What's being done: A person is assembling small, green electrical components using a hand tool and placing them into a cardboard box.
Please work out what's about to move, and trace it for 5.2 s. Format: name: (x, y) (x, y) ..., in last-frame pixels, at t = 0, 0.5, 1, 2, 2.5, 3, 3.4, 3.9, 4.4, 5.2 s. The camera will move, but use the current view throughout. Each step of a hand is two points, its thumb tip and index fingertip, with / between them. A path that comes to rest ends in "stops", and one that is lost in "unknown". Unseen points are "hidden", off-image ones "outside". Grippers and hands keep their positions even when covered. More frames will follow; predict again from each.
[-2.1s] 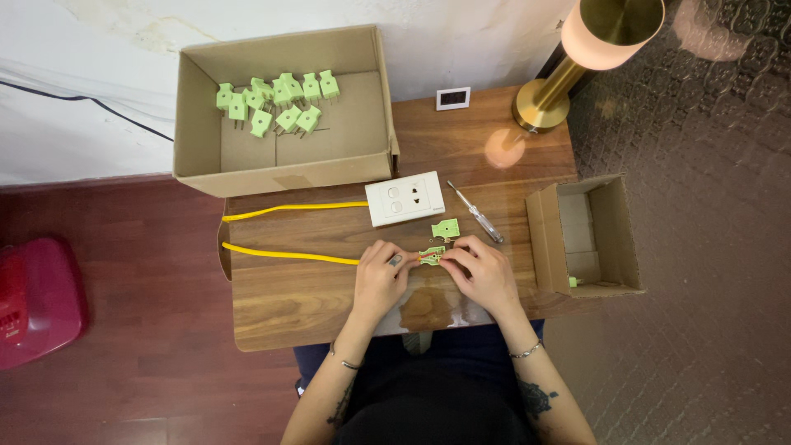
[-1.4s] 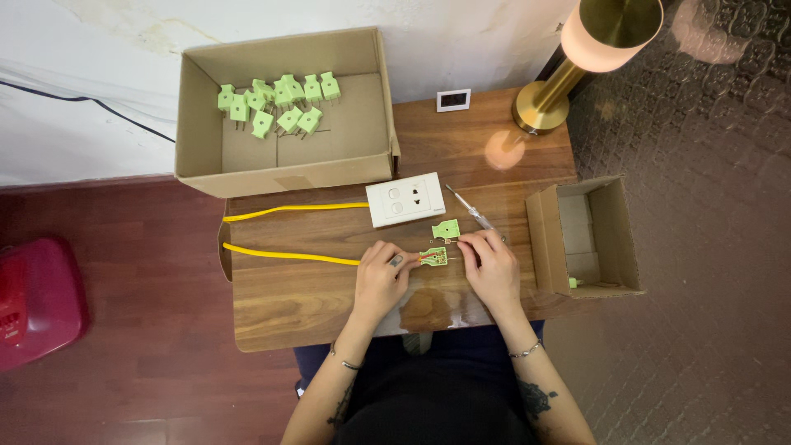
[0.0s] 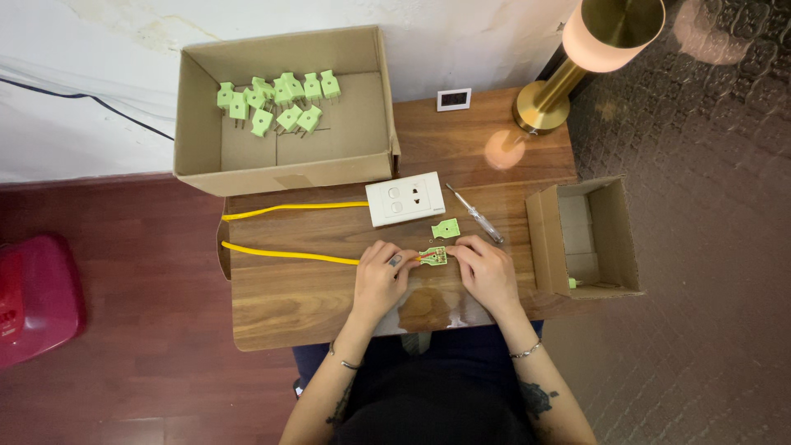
green plug cover: (446, 229) (446, 229) (446, 229) (446, 229) (446, 228) (455, 229) (456, 229) (456, 228) (443, 253) (434, 257)
right hand: (456, 252)/(448, 255) (452, 251)/(449, 252) (444, 258)/(443, 253) (453, 247)/(447, 239) (455, 239)/(448, 226) (466, 232)/(458, 222) (465, 234)/(462, 220) (455, 240)/(460, 221) (444, 264)/(442, 242) (438, 267)/(432, 247)

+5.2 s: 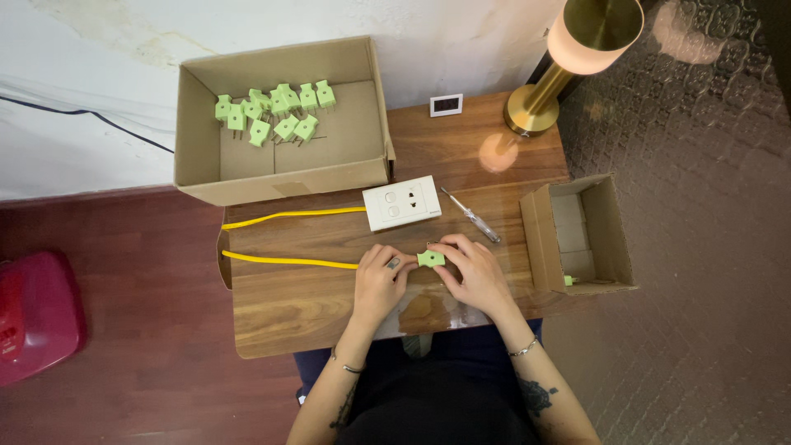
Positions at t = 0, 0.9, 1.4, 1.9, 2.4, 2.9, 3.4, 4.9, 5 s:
left hand: (416, 262)/(415, 262) (415, 263)/(414, 263) (416, 263)/(414, 264) (417, 263)/(414, 263) (416, 262)/(415, 262) (416, 262)/(415, 262) (416, 261)/(415, 261) (429, 262)/(432, 256) (429, 262)/(432, 257)

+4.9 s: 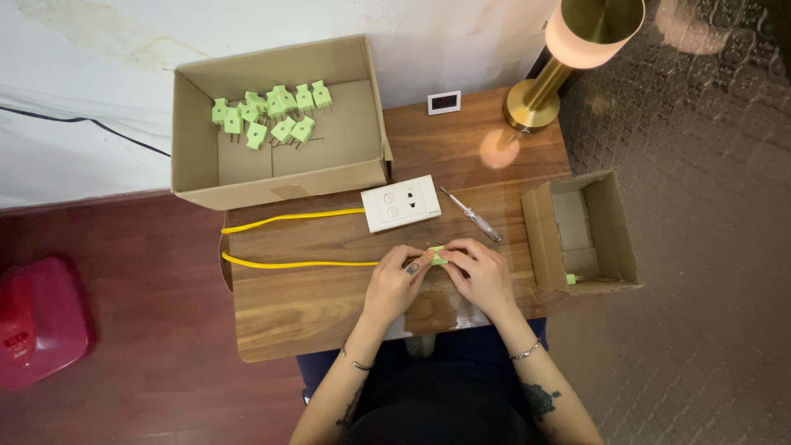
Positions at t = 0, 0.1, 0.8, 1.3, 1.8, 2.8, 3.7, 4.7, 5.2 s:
green plug body: (436, 258) (436, 259) (435, 262) (434, 263) (434, 262) (441, 259) (439, 259) (438, 265) (432, 235)
green plug cover: (436, 255) (436, 255) (436, 260) (434, 261) (434, 260) (442, 261) (440, 262) (439, 266) (432, 235)
yellow cable: (298, 265) (298, 266) (299, 269) (297, 271) (297, 271) (301, 271) (300, 272) (298, 271) (302, 281)
left hand: (429, 263)/(432, 258) (428, 264)/(432, 258) (422, 261)/(428, 259) (414, 251)/(418, 249) (417, 250)/(416, 248) (431, 267)/(433, 261) (430, 272)/(435, 265) (426, 273)/(434, 265) (426, 246)/(427, 233)
right hand: (443, 261)/(442, 259) (443, 261)/(441, 259) (438, 266)/(439, 255) (437, 267)/(440, 255) (436, 267)/(439, 256) (440, 266)/(440, 254) (439, 266)/(438, 254) (440, 268)/(442, 245) (452, 247)/(447, 240)

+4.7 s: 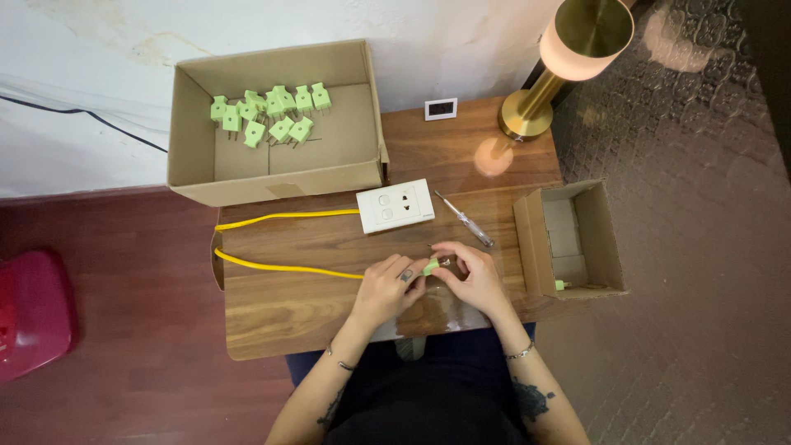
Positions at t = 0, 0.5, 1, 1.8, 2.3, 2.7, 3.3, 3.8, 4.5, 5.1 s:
green plug body: (430, 267) (425, 237) (426, 236) (429, 239) (429, 239) (431, 241) (431, 242) (432, 240) (431, 241) (426, 236)
green plug cover: (431, 268) (425, 237) (426, 236) (432, 239) (431, 239) (433, 241) (433, 242) (433, 242) (432, 241) (427, 236)
left hand: (418, 275)/(426, 267) (418, 249)/(421, 236) (421, 246)/(422, 236) (427, 250)/(427, 240) (427, 250)/(426, 239) (430, 253)/(430, 241) (431, 255)/(432, 243) (428, 253)/(429, 241) (430, 253)/(429, 241) (422, 247)/(424, 238)
right hand: (432, 271)/(434, 248) (444, 250)/(440, 243) (435, 249)/(435, 246) (440, 243)/(443, 245) (443, 242)/(441, 243) (438, 246)/(437, 248) (437, 246)/(440, 247) (437, 247)/(439, 248) (443, 244)/(442, 240) (467, 235)/(469, 221)

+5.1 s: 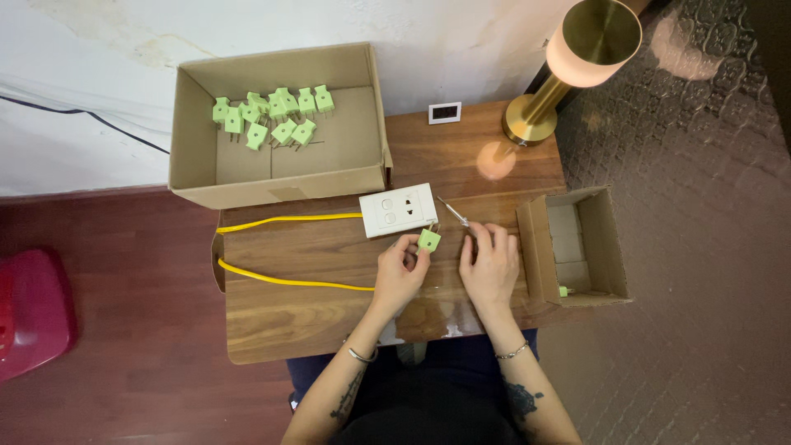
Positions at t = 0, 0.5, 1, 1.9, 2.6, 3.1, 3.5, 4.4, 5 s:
clear-handled screwdriver: (466, 222) (469, 227) (464, 265) (459, 272) (457, 265) stops
right hand: (469, 241)/(471, 227) (471, 242)/(476, 239) (471, 280)/(470, 271) (468, 284)/(465, 279) (458, 280)/(474, 275) (468, 272)/(472, 260) (466, 275)/(467, 256) (469, 275)/(469, 248) (463, 271)/(469, 261)

